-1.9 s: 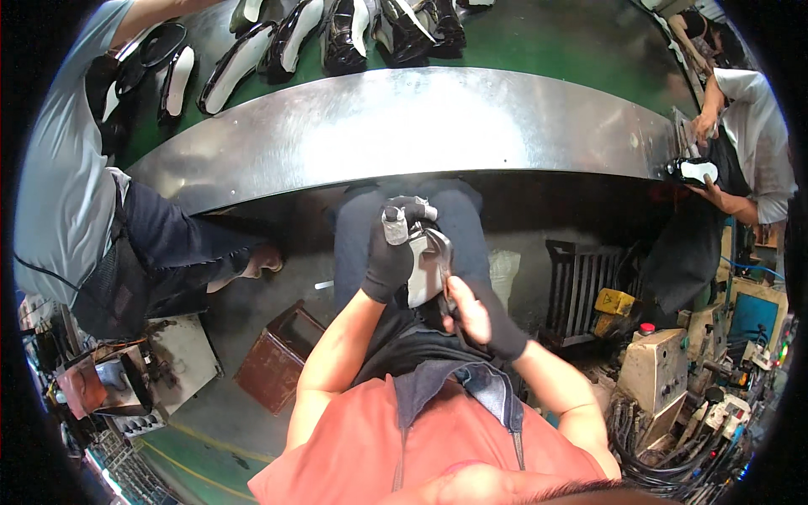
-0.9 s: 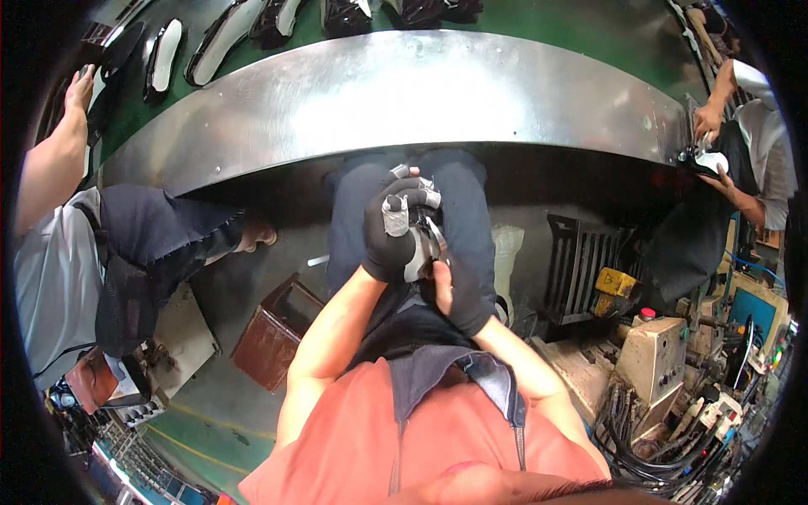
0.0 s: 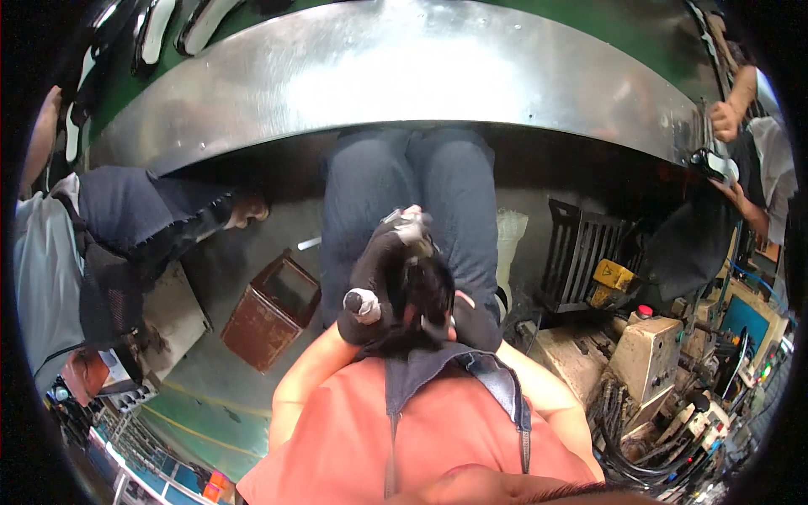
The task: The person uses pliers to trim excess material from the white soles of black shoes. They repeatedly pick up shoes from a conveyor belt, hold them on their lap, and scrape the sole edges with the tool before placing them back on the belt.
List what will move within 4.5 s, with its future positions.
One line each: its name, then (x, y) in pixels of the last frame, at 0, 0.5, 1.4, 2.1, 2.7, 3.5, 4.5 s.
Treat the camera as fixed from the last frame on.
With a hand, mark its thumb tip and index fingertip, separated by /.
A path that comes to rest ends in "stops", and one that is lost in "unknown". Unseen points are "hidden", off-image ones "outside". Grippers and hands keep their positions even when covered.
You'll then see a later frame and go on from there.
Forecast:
metal lasting pliers: hidden hidden (455, 240) (468, 273) (457, 259) (446, 267) (451, 230)
black shoe with white sole: (427, 284) (418, 282) (440, 229) (431, 235) (439, 233) (447, 217) (438, 216)
left hand: (380, 279)/(428, 251) (366, 236)/(410, 224) (418, 252)/(411, 218) (417, 288)/(400, 255) (444, 292)/(420, 245) (431, 276)/(415, 229) (401, 201)/(431, 200)
right hand: (438, 323)/(431, 308) (446, 333)/(453, 315) (469, 256)/(491, 254) (473, 283)/(480, 283) (471, 279)/(485, 276) (467, 278)/(485, 275) (464, 251)/(483, 254)

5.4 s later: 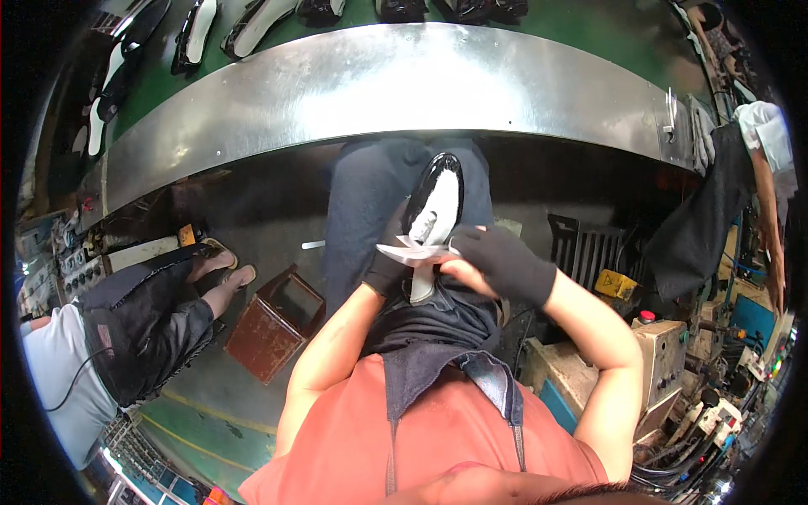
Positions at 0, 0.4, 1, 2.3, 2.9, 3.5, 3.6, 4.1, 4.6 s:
metal lasting pliers: (423, 255) (481, 238) (492, 230) (459, 187) (442, 225) (429, 230) (434, 225) (437, 221) (440, 228)
black shoe with white sole: (432, 217) (391, 206) outside outside stops
black shoe with white sole: hidden outside outside (405, 209) (412, 209) (402, 214) (407, 216) (412, 212) (418, 225)
left hand: (435, 233)/(423, 204) (383, 214)/(377, 193) outside (416, 222)/(413, 175) (383, 150)/(426, 167) (375, 161)/(410, 171) (388, 163)/(410, 169) (406, 158)/(425, 169) (403, 172)/(434, 185)
right hand: (448, 263)/(462, 254) (482, 252)/(470, 274) (500, 241)/(484, 267) (473, 206)/(448, 220) (453, 239)/(419, 257) (439, 247)/(417, 272) (443, 242)/(428, 254) (433, 240)/(429, 234) (447, 250)/(445, 272)

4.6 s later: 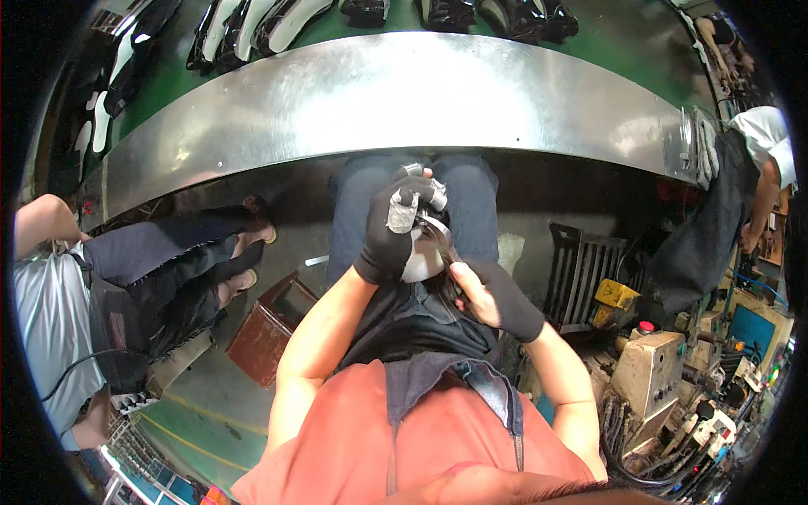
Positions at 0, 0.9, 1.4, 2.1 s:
metal lasting pliers: (443, 242) (433, 256) (452, 323) (458, 249)
black shoe with white sole: (422, 240) (405, 244) (416, 285) (437, 241)
left hand: (408, 190)/(438, 202) (401, 223)/(429, 212) (377, 241)/(408, 229) (429, 274)/(406, 233)
right hand: (450, 266)/(447, 286) (425, 281)/(424, 276) (445, 331)/(453, 318) (463, 265)/(469, 273)

